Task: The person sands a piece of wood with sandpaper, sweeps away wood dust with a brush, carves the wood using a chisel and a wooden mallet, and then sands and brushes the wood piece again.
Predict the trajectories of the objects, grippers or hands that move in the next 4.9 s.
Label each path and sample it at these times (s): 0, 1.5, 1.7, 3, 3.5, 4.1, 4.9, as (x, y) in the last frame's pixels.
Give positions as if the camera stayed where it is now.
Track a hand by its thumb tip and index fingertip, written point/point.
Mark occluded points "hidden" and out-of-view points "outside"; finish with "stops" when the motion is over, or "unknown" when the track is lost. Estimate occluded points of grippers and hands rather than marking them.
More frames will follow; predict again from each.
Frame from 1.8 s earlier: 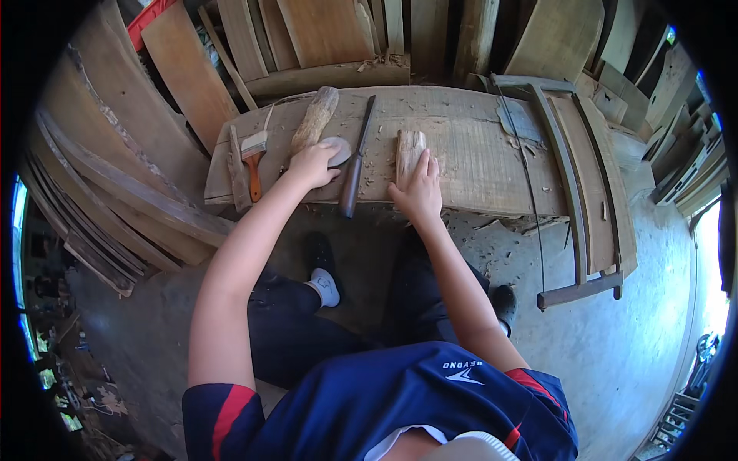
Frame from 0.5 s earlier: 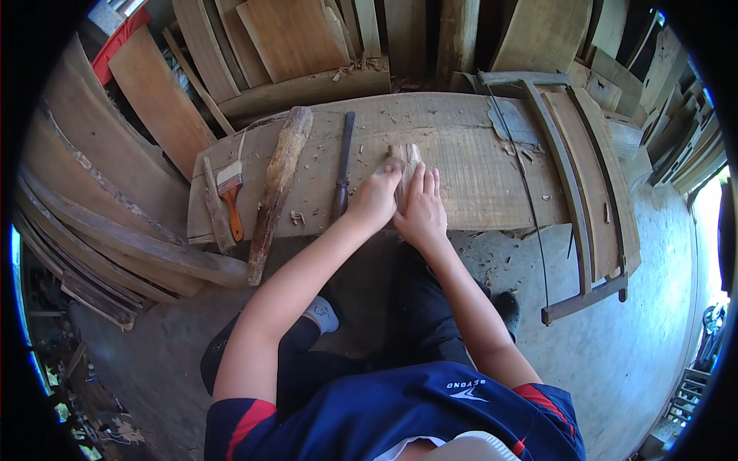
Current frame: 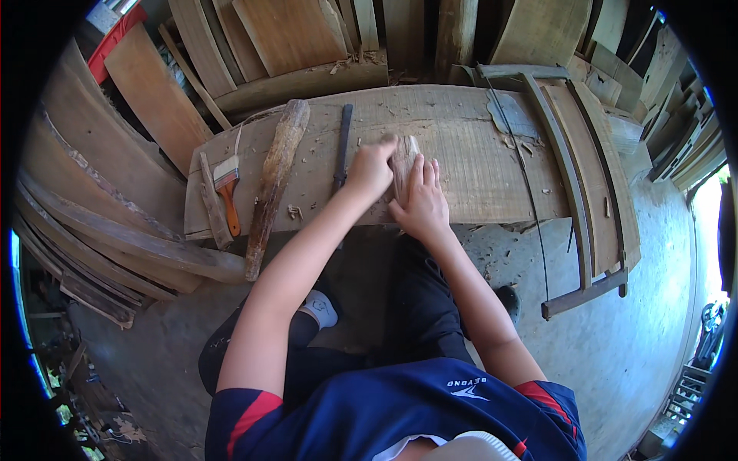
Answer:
round sandpaper disc: (385, 144) (398, 161) (390, 142) (395, 145) (396, 144) (398, 144) (383, 154)
short pale carved wood block: (405, 166) hidden (417, 158) hidden (418, 159) (419, 155) (406, 165)
left hand: (389, 161)/(399, 144) (409, 166)/(414, 151) (406, 151)/(408, 138) (407, 157)/(403, 140) (411, 177)/(411, 164) (408, 155)/(411, 147) (394, 170)/(401, 154)

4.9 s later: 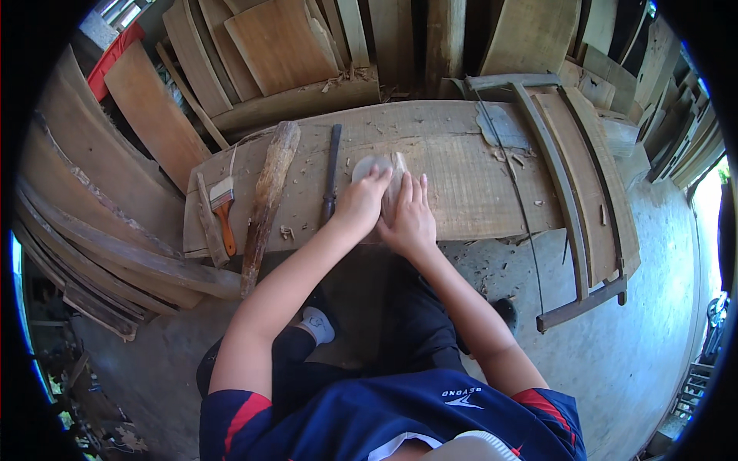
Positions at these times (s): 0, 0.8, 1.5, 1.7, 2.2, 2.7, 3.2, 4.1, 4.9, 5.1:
round sandpaper disc: (369, 173) (378, 171) (343, 177) (333, 179) (308, 183) stops
short pale carved wood block: (394, 182) (394, 182) (393, 183) (398, 179) (407, 208) (395, 205) (388, 211) (488, 177) (491, 187) (486, 185)
paintbrush with orange handle: (221, 207) (221, 207) (221, 207) (221, 207) (222, 202) (234, 163) (304, 123) hidden (434, 204) (413, 134)
left hand: (382, 188)/(390, 171) (394, 179)/(394, 170) (339, 178)/(351, 161) (324, 171)/(328, 154) (254, 179)/(245, 180) (239, 176)/(238, 179) (306, 150)/(298, 144) (375, 125)/(367, 125) (420, 182)/(420, 174) (402, 121)/(399, 109)

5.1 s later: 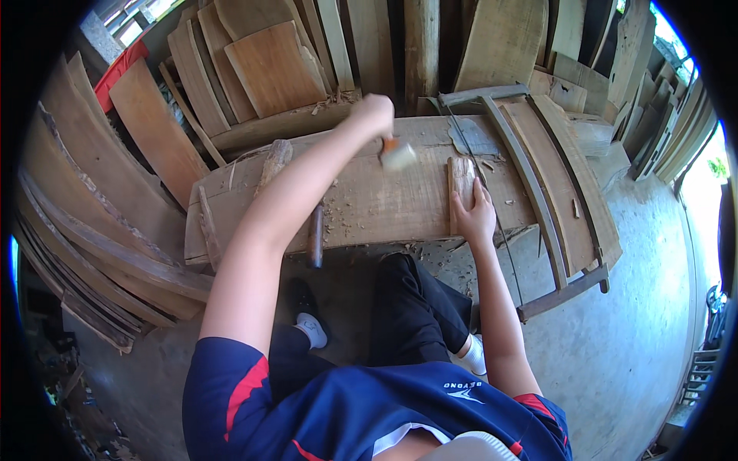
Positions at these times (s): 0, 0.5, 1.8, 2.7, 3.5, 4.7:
paintbrush with orange handle: (392, 146) (404, 164) (368, 138) (387, 192) (350, 210) (358, 154)
left hand: (384, 137)/(381, 126) (401, 153)/(398, 144) (362, 132)/(362, 128) (372, 167)/(373, 166) (332, 182)/(339, 181) (347, 178)/(345, 168)
right hand: (454, 194)/(479, 178) (467, 192)/(482, 181) stops

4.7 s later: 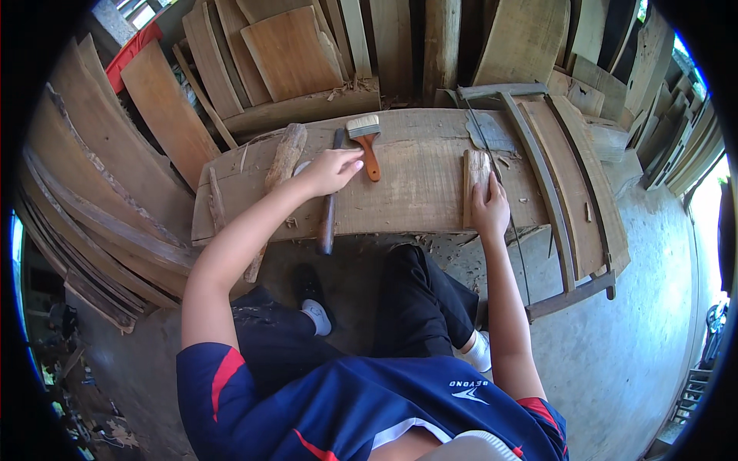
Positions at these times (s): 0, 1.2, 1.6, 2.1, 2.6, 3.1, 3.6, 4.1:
round sandpaper disc: (303, 171) (303, 171) (303, 171) (303, 171) (303, 171) (303, 171) (306, 176) (213, 160)
long dark chisel: (331, 194) (224, 201) (207, 208) (187, 232) stops
rough log-shaped wooden mallet: (276, 182) (276, 182) (276, 182) (276, 182) (232, 178) (217, 194) (212, 203) (212, 203)
left hand: (355, 165)/(353, 155) (233, 202)/(220, 186) (218, 207)/(208, 189) (279, 174)/(252, 159) (241, 175)/(219, 156) (226, 190)/(213, 170) (326, 189)/(325, 168) (209, 157)/(208, 157)

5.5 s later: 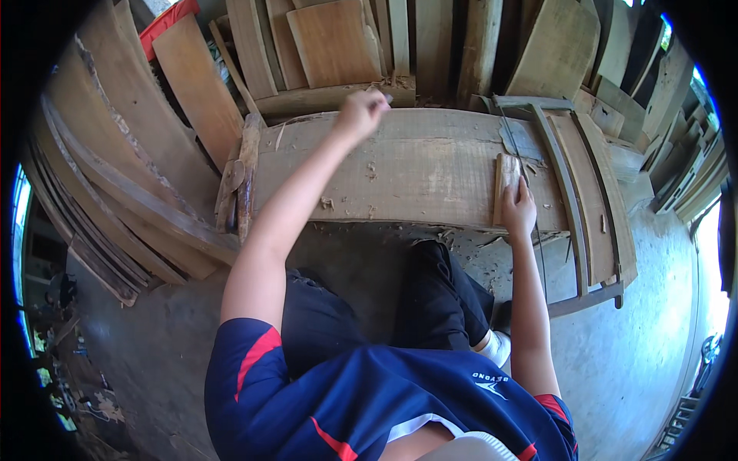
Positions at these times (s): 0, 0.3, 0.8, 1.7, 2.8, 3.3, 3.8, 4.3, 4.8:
paintbrush with orange handle: (384, 100) (263, 158) (265, 152) (329, 159) (354, 202) (368, 158) (373, 124) (405, 175) (387, 160)
left hand: (384, 103)/(384, 104) (264, 117)/(260, 122) (267, 110)/(264, 116) (310, 143)/(317, 145) (356, 160)/(353, 164) (368, 146)/(364, 146) (376, 138)/(371, 135) (403, 157)/(398, 154) (396, 143)/(389, 142)

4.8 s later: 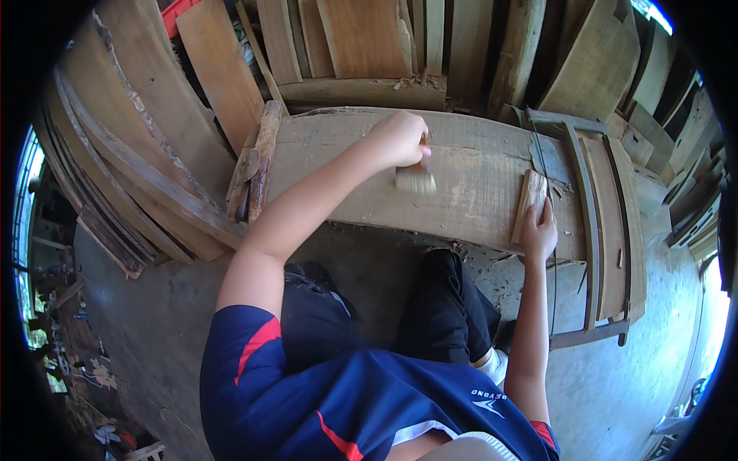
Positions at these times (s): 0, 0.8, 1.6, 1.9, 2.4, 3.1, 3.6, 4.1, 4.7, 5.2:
short pale carved wood block: (530, 203) (532, 200) (531, 204) (530, 203) (532, 203) (531, 204) (528, 200) (528, 195) (526, 188) (522, 186)
paintbrush with orange handle: (415, 167) (422, 108) (359, 124) (345, 102) (334, 91) (409, 154) (332, 123) (324, 150) stops
left hand: (426, 150)/(419, 148) (424, 94)/(415, 92) (344, 107)/(344, 106) (336, 108)/(333, 104) (320, 98)/(320, 93) (395, 116)/(388, 117) (339, 136)/(337, 137) (280, 178)/(269, 147) (271, 178)/(257, 147) (271, 169)/(258, 147)
right hand: (534, 206)/(547, 199) (534, 205)/(547, 198) (535, 206)/(547, 199) (534, 205)/(547, 199) (534, 206)/(548, 199) (536, 207)/(549, 201) (530, 202)/(544, 196) (524, 192)/(543, 189) (517, 186)/(542, 181) (513, 184)/(537, 179)

